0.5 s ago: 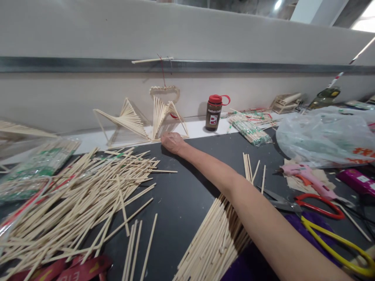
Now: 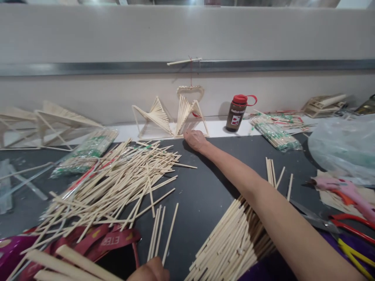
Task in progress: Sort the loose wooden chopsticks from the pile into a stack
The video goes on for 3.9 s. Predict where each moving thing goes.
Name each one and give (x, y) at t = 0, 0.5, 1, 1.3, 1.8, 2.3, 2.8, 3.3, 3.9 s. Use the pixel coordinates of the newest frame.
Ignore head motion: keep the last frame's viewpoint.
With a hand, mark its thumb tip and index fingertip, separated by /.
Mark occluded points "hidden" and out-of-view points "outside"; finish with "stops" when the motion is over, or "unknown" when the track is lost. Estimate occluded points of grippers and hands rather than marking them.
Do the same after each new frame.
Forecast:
bunch of wooden chopsticks: hidden (89, 269) (133, 242) (157, 238) (133, 249) (110, 258) (113, 255) (126, 244) outside
short wooden stick: hidden hidden (183, 200) (177, 254) outside hidden hidden hidden hidden
wooden chopstick: hidden hidden hidden hidden hidden hidden (200, 178) (196, 193) (155, 277)
wooden chopstick: hidden hidden hidden hidden hidden hidden (195, 181) (197, 207) (197, 207)
right hand: (188, 137)/(187, 137) (192, 138)/(190, 138) (187, 206)/(183, 204) outside/(180, 276) outside (175, 183)/(178, 183) (219, 180)/(222, 180) (217, 189)/(219, 187) outside/(210, 280)

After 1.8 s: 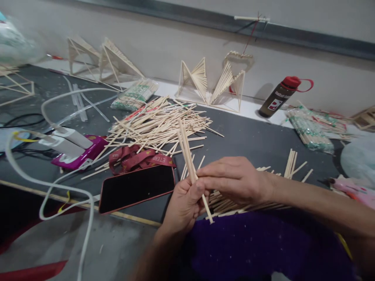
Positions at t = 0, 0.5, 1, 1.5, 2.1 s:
bunch of wooden chopsticks: (188, 156) (171, 157) (174, 155) (183, 152) (153, 153)
wooden chopstick: hidden hidden (227, 141) (221, 150) (198, 177)
wooden chopstick: hidden hidden (227, 138) (224, 157) (224, 157)
left hand: (201, 181)/(203, 195) (195, 171)/(200, 169) (196, 171)/(201, 169) (203, 172)/(207, 172) (195, 169)/(191, 171)
right hand: (217, 188)/(200, 183) (203, 139)/(204, 140) (244, 146)/(245, 148) (241, 152)/(241, 152) (227, 195)/(230, 195)

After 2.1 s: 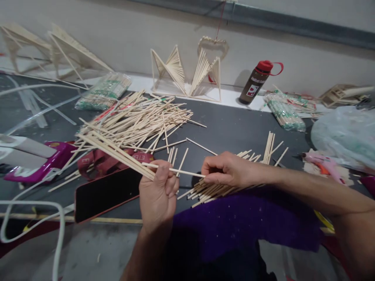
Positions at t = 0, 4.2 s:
right hand: (205, 183)/(210, 182) (199, 179)/(195, 177)

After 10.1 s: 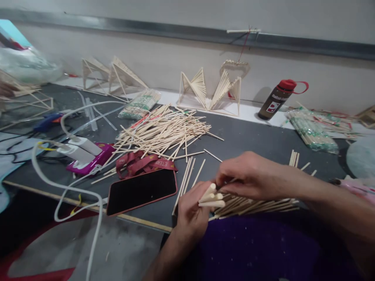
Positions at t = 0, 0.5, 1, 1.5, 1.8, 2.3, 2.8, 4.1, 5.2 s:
bunch of wooden chopsticks: (211, 198) (159, 178) (149, 173) (154, 171) (151, 173) (151, 171) (150, 170) (155, 170) (157, 166)
short chopstick piece: (211, 136) (194, 164) (185, 162) (187, 161) (186, 163) (187, 162) (188, 163) (190, 163) (189, 159)
wooden chopstick: hidden hidden (195, 164) (205, 171) (205, 171) hidden hidden hidden hidden
few wooden chopsticks: hidden hidden hidden (199, 140) (201, 148) (215, 168) stops
few long wooden chopsticks: hidden hidden hidden hidden hidden hidden (195, 138) (230, 132) (230, 161)
left hand: (214, 195)/(222, 194) (190, 182)/(199, 182) (185, 178)/(195, 180) (190, 178)/(197, 179) (189, 180)/(197, 181) (189, 179)/(198, 180) (189, 181)/(198, 182) (192, 180)/(200, 182) (194, 177)/(201, 179)
right hand: (224, 192)/(223, 193) (187, 141)/(181, 138) (223, 163)/(224, 165) (216, 141)/(216, 142) (223, 148)/(221, 150) (230, 161)/(227, 162) (212, 143)/(205, 145) (234, 137)/(235, 145) (255, 168)/(254, 168)

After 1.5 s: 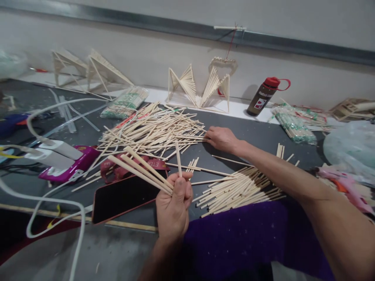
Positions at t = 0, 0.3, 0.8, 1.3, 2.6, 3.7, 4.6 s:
few wooden chopsticks: (190, 138) (193, 146) (208, 165) stops
few long wooden chopsticks: hidden hidden hidden (187, 136) (221, 129) (223, 157) (215, 160)
right hand: (208, 139)/(208, 139) (215, 145)/(213, 147) (222, 158)/(219, 159) (204, 141)/(197, 143) (225, 134)/(227, 142) (246, 162)/(245, 163) (235, 165)/(238, 170)

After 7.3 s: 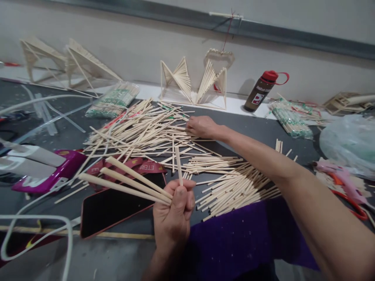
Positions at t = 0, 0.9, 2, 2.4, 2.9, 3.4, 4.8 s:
bunch of wooden chopsticks: (129, 180) (132, 179) (139, 180) (135, 176) (133, 174) (133, 175) (135, 177)
wooden chopstick: (179, 125) (205, 128) hidden hidden hidden hidden hidden
few short wooden sticks: hidden hidden (189, 137) (206, 136) (213, 137) stops
short wooden stick: hidden hidden hidden (214, 137) (223, 134) (226, 133) (212, 129)
right hand: (190, 129)/(191, 131) (224, 132)/(220, 133) (199, 144)/(199, 146) (218, 145)/(221, 147) (223, 140)/(225, 143) (226, 138)/(227, 138) (221, 142)/(220, 142)

